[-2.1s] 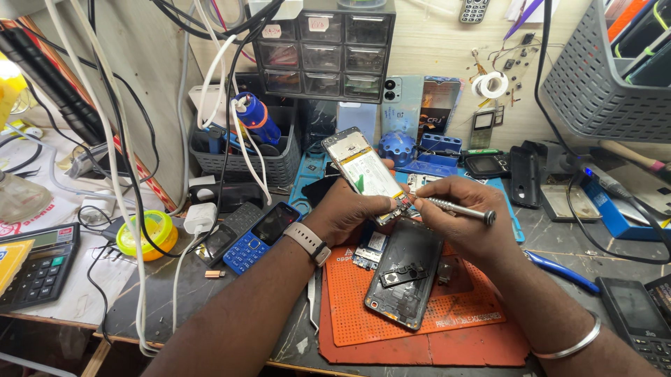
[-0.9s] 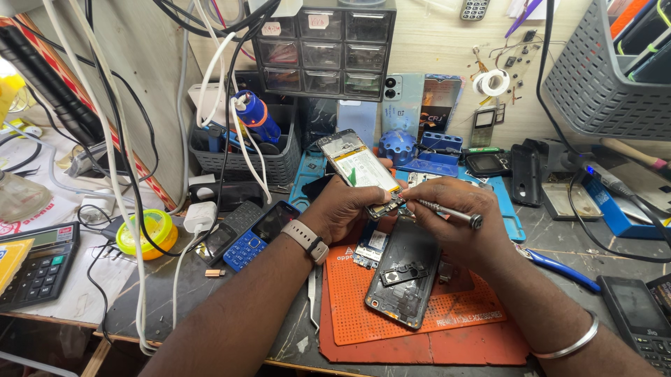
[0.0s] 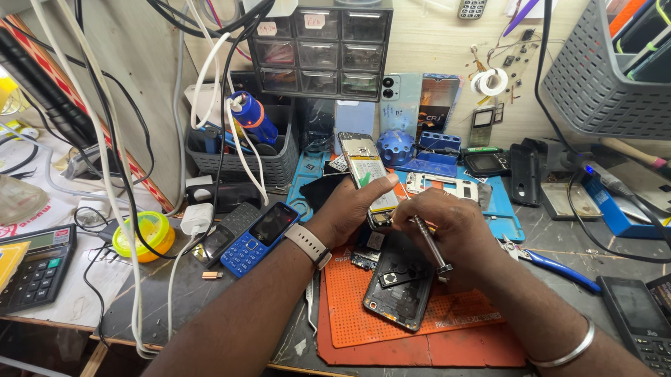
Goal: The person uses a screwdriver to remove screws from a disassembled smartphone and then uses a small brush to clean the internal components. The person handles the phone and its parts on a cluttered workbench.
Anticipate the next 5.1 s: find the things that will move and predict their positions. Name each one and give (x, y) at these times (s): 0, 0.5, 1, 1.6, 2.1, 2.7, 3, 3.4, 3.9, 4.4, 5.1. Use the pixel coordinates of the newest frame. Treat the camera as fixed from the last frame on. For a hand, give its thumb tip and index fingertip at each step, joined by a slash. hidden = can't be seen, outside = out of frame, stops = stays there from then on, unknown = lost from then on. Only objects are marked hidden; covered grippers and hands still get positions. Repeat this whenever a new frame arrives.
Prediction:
opened smartphone with silver battery: (368, 178) (367, 177) (408, 229) (410, 251) stops
silver precision screwdriver: (429, 244) (465, 193) (485, 180) (459, 193) (459, 174) (426, 203) (427, 206) (428, 201) (430, 201) (432, 211) (432, 211)
small phone circuit board: (386, 218) (422, 185) (439, 177) (409, 194) (380, 185) (369, 178) (373, 179) (373, 175) (374, 176) (373, 175) (374, 168)
left hand: (391, 177)/(398, 179) (383, 174)/(392, 175) (405, 221)/(406, 204) (396, 198)/(394, 194) (375, 167)/(369, 172) (362, 158)/(356, 163) (364, 160)/(359, 165) (365, 162)/(360, 166) (366, 161)/(361, 166) (367, 161)/(361, 166) (370, 154)/(361, 159)
right hand: (404, 231)/(402, 222) (432, 186)/(434, 177) (447, 173)/(455, 164) (433, 183)/(432, 170) (444, 170)/(455, 176) (427, 193)/(440, 187) (428, 191)/(439, 185) (426, 192)/(438, 186) (427, 195)/(438, 188) (432, 183)/(443, 181) (493, 322)/(501, 319)

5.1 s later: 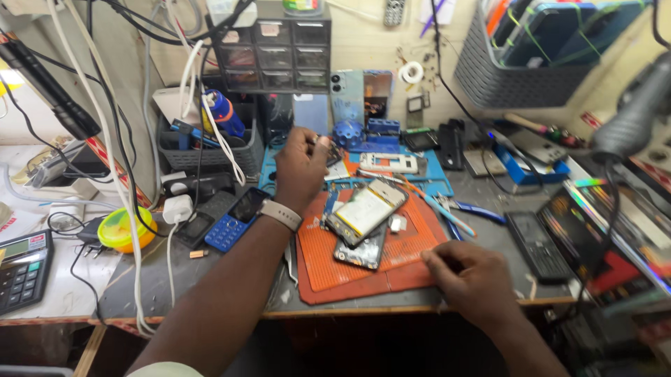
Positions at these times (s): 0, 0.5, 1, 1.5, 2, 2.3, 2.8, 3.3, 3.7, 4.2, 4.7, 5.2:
small phone circuit board: (330, 150) (335, 212) (329, 235) (319, 240) (324, 226) (328, 263) (348, 265) (363, 254) (356, 270) (356, 265) (353, 265) (354, 270)
orange and blue toothbrush: (435, 204) (435, 204) (435, 204) (435, 204) (435, 204) (435, 204) (439, 198) (423, 284) (392, 288) (399, 288) (397, 297) (394, 301)
left hand: (326, 138)/(319, 143) (327, 215)/(318, 219) (316, 241)/(308, 241) (317, 243)/(310, 244) (317, 230)/(310, 230) (325, 262)/(318, 255) (348, 266)/(340, 246) (359, 268)/(354, 252) (367, 278)/(355, 264) (363, 276)/(353, 265) (354, 273)/(348, 257) (355, 275)/(349, 261)
right hand: (429, 254)/(434, 252) (445, 367)/(428, 271) (446, 289)/(439, 235) (464, 315)/(467, 267) (472, 304)/(479, 259) (481, 257)/(503, 219) (453, 215)/(459, 209) (433, 313)/(433, 283) (402, 325)/(396, 287) (408, 323)/(397, 284) (414, 329)/(396, 290) (408, 332)/(395, 300)

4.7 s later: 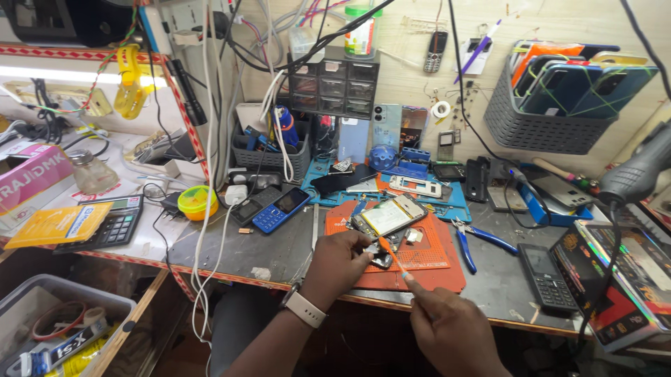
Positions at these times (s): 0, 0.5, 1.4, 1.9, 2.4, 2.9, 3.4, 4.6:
orange and blue toothbrush: (406, 274) (402, 275) (396, 280) (414, 272) (411, 268) (405, 276) (424, 269) (421, 272)
right hand: (417, 305)/(405, 271) (411, 304)/(403, 277) (408, 312)/(399, 280) (422, 302)/(420, 274) (420, 299)/(417, 271) (420, 305)/(413, 273) (434, 297)/(430, 274) (433, 294)/(430, 275)

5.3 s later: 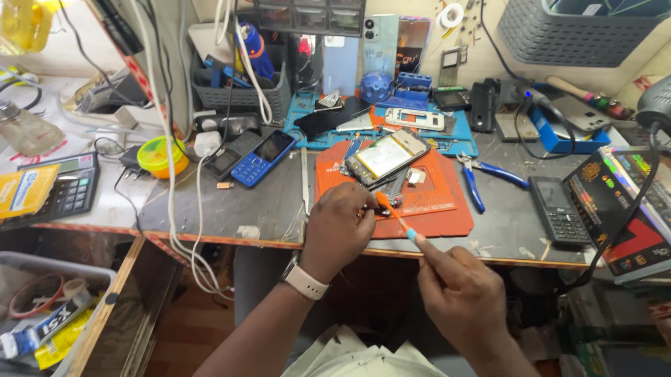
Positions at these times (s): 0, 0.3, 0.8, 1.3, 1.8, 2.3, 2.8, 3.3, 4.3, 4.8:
small phone circuit board: (377, 209) (377, 207) (385, 205) (381, 202) (380, 203) (378, 209) (378, 203) (389, 203) stops
orange and blue toothbrush: (411, 234) (411, 238) (415, 237) (424, 234) (423, 232) (411, 242) (403, 236) (406, 234) (434, 163) (430, 159)
right hand: (426, 261)/(422, 237) (425, 263)/(420, 237) (426, 265)/(423, 238) (431, 262)/(431, 239) (430, 263)/(433, 239) (421, 265)/(423, 241) (412, 263)/(412, 244) (414, 260)/(413, 239) (437, 192)/(441, 167) (437, 196)/(445, 166)

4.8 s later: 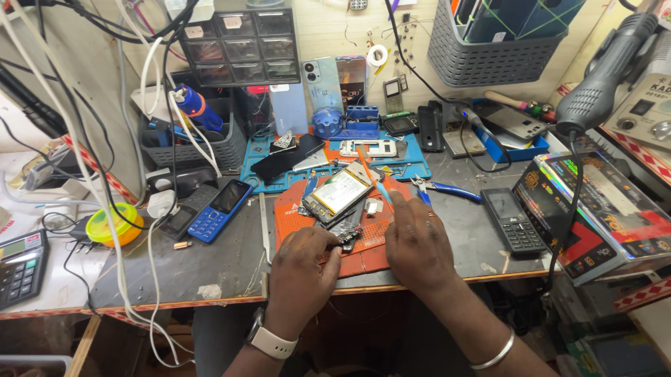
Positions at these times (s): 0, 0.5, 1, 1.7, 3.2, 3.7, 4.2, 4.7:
small phone circuit board: (348, 236) (325, 228) (318, 227) (324, 232) (326, 233) (319, 236) (320, 239) (328, 233)
orange and blue toothbrush: (382, 187) (410, 209) (364, 250) (360, 240) (370, 237) (376, 228) (375, 230) (368, 235)
left hand: (337, 249)/(333, 243) (310, 235)/(308, 226) (301, 235)/(308, 227) (304, 242)/(316, 225) (316, 244)/(322, 225) (315, 247)/(322, 227) stops
right hand: (394, 222)/(396, 192) (402, 218)/(409, 234) (352, 256)/(390, 260) (349, 240)/(364, 237) (343, 239)/(380, 240) (343, 229)/(375, 237) (342, 231)/(374, 239) (336, 244)/(373, 243)

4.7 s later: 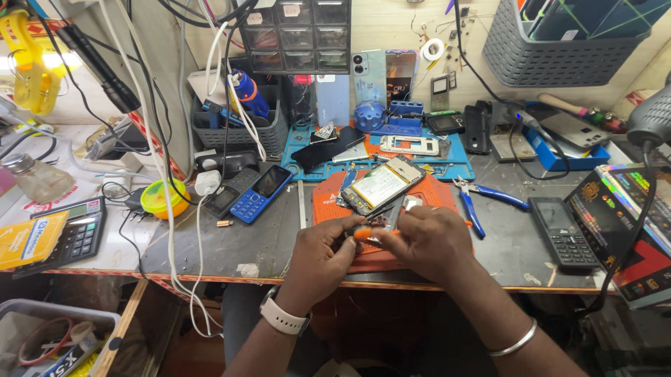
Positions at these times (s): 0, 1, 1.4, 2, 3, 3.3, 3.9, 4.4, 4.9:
small phone circuit board: (366, 225) (357, 227) (357, 229) (369, 222) (354, 223) (357, 223) (361, 224) (354, 222) (352, 220)
orange and blue toothbrush: (407, 230) (415, 223) (411, 224) (426, 212) (411, 222) stops
left hand: (352, 240)/(361, 219) (352, 239)/(361, 218) (352, 240)/(362, 219) (352, 228)/(360, 214) (360, 228)/(358, 213) (361, 232)/(358, 213) (355, 228)/(357, 216) (350, 225)/(348, 214) (348, 227)/(346, 218)
right hand: (374, 236)/(411, 239) (383, 219)/(415, 239) (378, 225)/(412, 238) (400, 204)/(420, 209) (386, 218)/(408, 226) (381, 228)/(407, 234) (385, 221)/(410, 234) stops

